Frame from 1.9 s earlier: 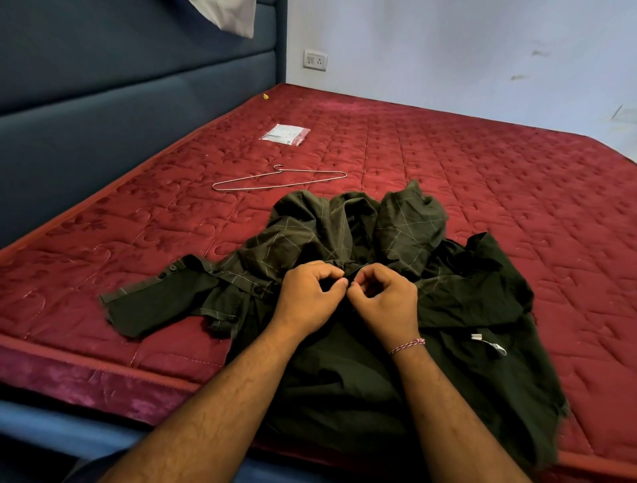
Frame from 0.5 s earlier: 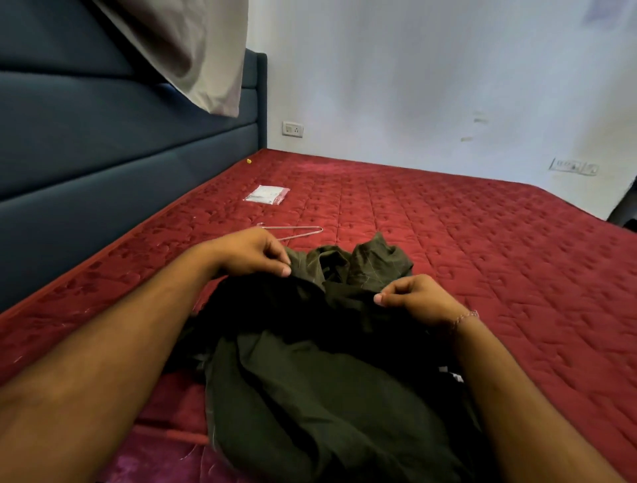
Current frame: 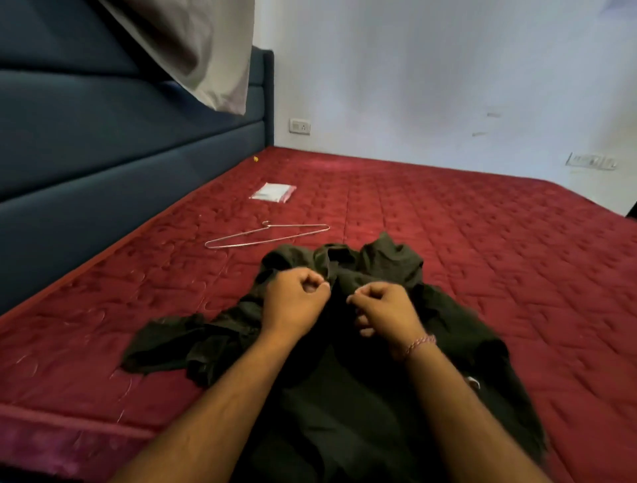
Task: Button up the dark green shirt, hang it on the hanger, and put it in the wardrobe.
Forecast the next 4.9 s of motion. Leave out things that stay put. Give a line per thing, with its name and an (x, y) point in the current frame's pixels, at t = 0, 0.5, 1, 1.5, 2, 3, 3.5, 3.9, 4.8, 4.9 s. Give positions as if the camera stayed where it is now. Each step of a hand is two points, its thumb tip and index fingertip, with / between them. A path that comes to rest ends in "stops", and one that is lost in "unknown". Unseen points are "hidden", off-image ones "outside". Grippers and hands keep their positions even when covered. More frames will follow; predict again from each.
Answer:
dark green checked shirt: (348, 344) (344, 356) (344, 360) (342, 357) (345, 357) (342, 359) (342, 358) (335, 327) (330, 341) (329, 341)
left hand: (327, 282)/(325, 288) (334, 333)/(332, 331) (333, 332)/(331, 330) (328, 332)/(330, 333) (338, 329)/(335, 333) (330, 334)/(335, 339) (308, 353)/(308, 346) (293, 236)/(297, 234) (320, 313)/(321, 313) (319, 314)/(321, 315)
right hand: (351, 299)/(353, 306) (342, 332)/(344, 331) (350, 336)/(343, 329) (339, 338)/(339, 333) (339, 336)/(340, 329) (340, 346)/(342, 345) (344, 360)/(341, 351) (385, 245)/(388, 248) (327, 318)/(330, 321) (326, 318)/(329, 321)

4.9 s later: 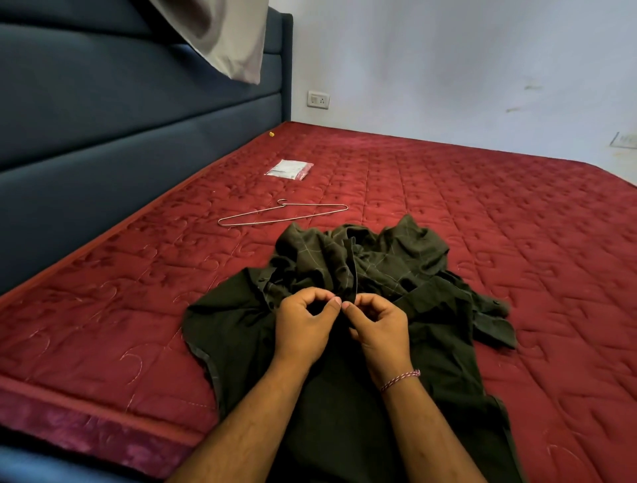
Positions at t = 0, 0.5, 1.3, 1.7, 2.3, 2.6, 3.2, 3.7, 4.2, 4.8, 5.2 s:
dark green checked shirt: (346, 329) (346, 329) (344, 330) (343, 333) (343, 336) (341, 338) (346, 336) (338, 336) (341, 309) (376, 169) (348, 261)
left hand: (336, 299)/(339, 301) (338, 302)/(337, 301) (334, 304)/(335, 307) (333, 303)/(340, 306) (335, 303)/(338, 306) (335, 302)/(339, 304) (337, 303)/(344, 307) (320, 358)/(321, 333) (306, 197)/(308, 197) (395, 5)/(381, 14) (345, 283)/(346, 287)
right hand: (344, 304)/(347, 307) (346, 305)/(348, 297) (346, 309)/(343, 300) (343, 310)/(342, 300) (342, 311)/(346, 310) (341, 314)/(346, 314) (344, 317)/(350, 317) (332, 356)/(334, 346) (424, 205)/(431, 210) outside (367, 297)/(367, 304)

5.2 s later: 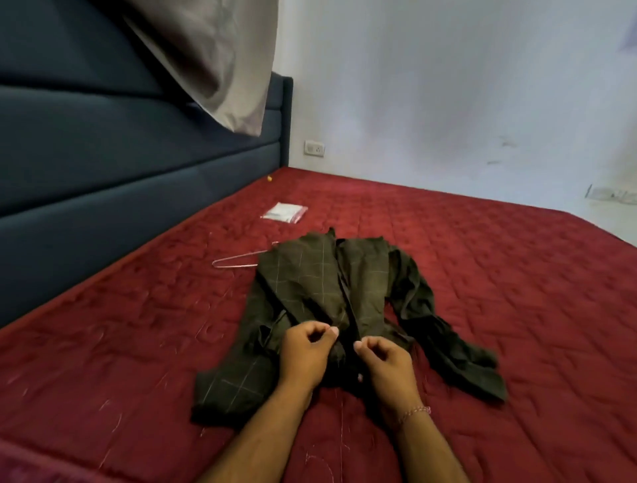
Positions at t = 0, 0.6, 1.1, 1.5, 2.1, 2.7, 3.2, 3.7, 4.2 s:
left hand: (335, 330)/(336, 335) (341, 341)/(340, 345) (341, 343)/(340, 350) (340, 345)/(340, 351) (337, 344)/(342, 351) (344, 350)/(344, 351) (345, 349)/(346, 351) (337, 348)/(338, 355) (342, 352)/(343, 361)
right hand: (357, 345)/(356, 353) (355, 348)/(358, 346) (353, 349)/(351, 346) (356, 354)/(349, 346) (346, 356)/(346, 346) (352, 354)/(353, 356) (353, 358)/(355, 359) (344, 358)/(353, 362) (351, 356)/(355, 359)

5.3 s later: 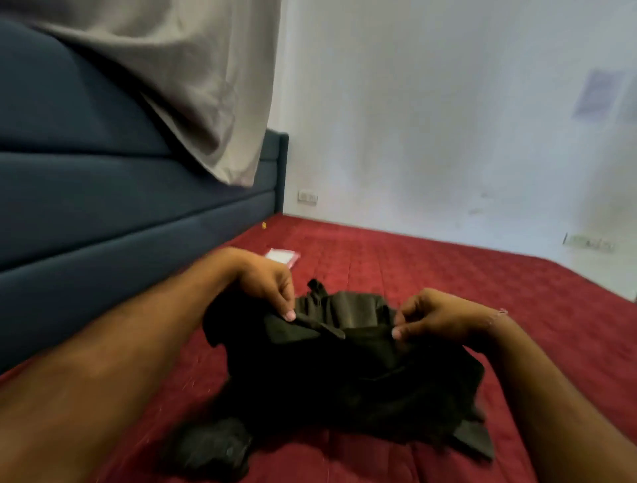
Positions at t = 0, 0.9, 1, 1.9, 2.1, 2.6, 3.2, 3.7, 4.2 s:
dark green checked shirt: (343, 368) (327, 354) stops
left hand: (292, 309)/(287, 313) (302, 391)/(311, 379) (299, 389)/(307, 380) (335, 398)/(334, 401) (335, 399)/(337, 402) (333, 397)/(332, 399) (332, 398)/(333, 399) (327, 393)/(329, 398) (324, 395)/(329, 401)
right hand: (394, 325)/(403, 329) (349, 408)/(351, 415) (350, 408)/(351, 415) (339, 405)/(343, 407) (340, 404)/(345, 404) (341, 402)/(344, 396) (340, 403)/(342, 395) (347, 406)/(334, 397) (332, 408)/(333, 402)

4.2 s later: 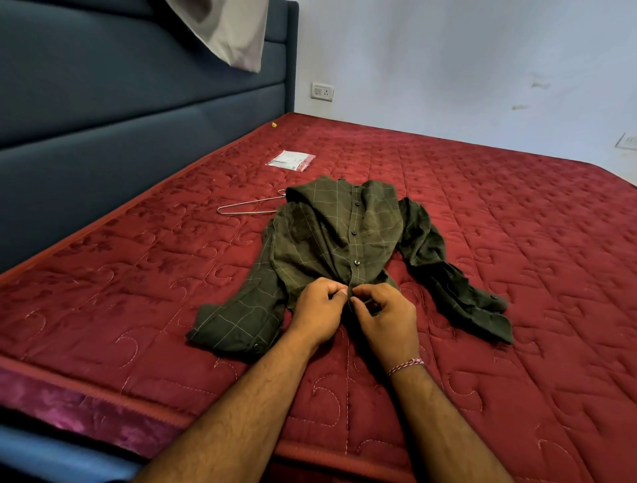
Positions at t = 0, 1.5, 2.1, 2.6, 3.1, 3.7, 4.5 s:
dark green checked shirt: (348, 253) (349, 255) (353, 255) (348, 285) (338, 310) (343, 324) (325, 307)
left hand: (343, 289)/(348, 293) (346, 293)/(350, 295) (317, 283)/(320, 277) (332, 318)/(337, 290) (347, 296)/(344, 286) (351, 230)/(341, 226) (280, 217)/(293, 209)
right hand: (352, 300)/(353, 294) (356, 298)/(359, 298) (387, 308)/(384, 305) (369, 374)/(365, 386) (366, 290)/(363, 290) (369, 255)/(373, 242) (369, 237)/(376, 238)

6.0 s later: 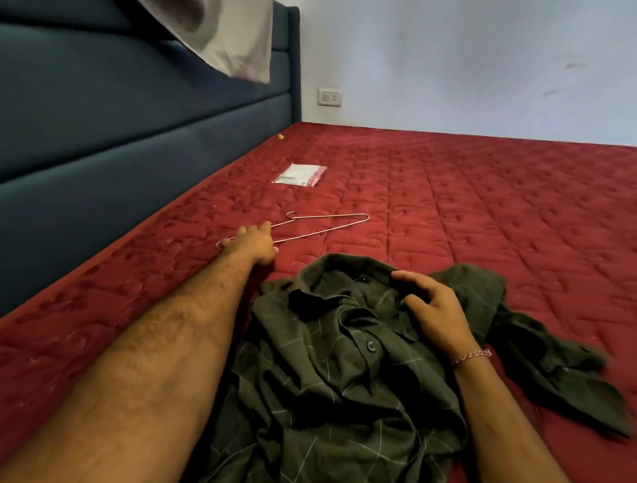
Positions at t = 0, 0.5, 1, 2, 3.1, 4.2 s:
dark green checked shirt: (353, 373) (355, 368) (347, 363) (378, 373) (369, 361) (368, 383)
white wire hanger: (294, 227) (308, 208) (365, 222) (423, 253) (374, 280) (377, 283)
left hand: (278, 250)/(265, 224) (252, 242)/(260, 203) (261, 246)/(301, 193) (326, 262)/(325, 262) (335, 266)/(335, 288) (339, 277)/(338, 275)
right hand: (408, 300)/(392, 275) (416, 303)/(401, 262) (448, 254)/(427, 206) (508, 239)/(498, 234) (381, 270)/(390, 254) (409, 302)/(409, 309)

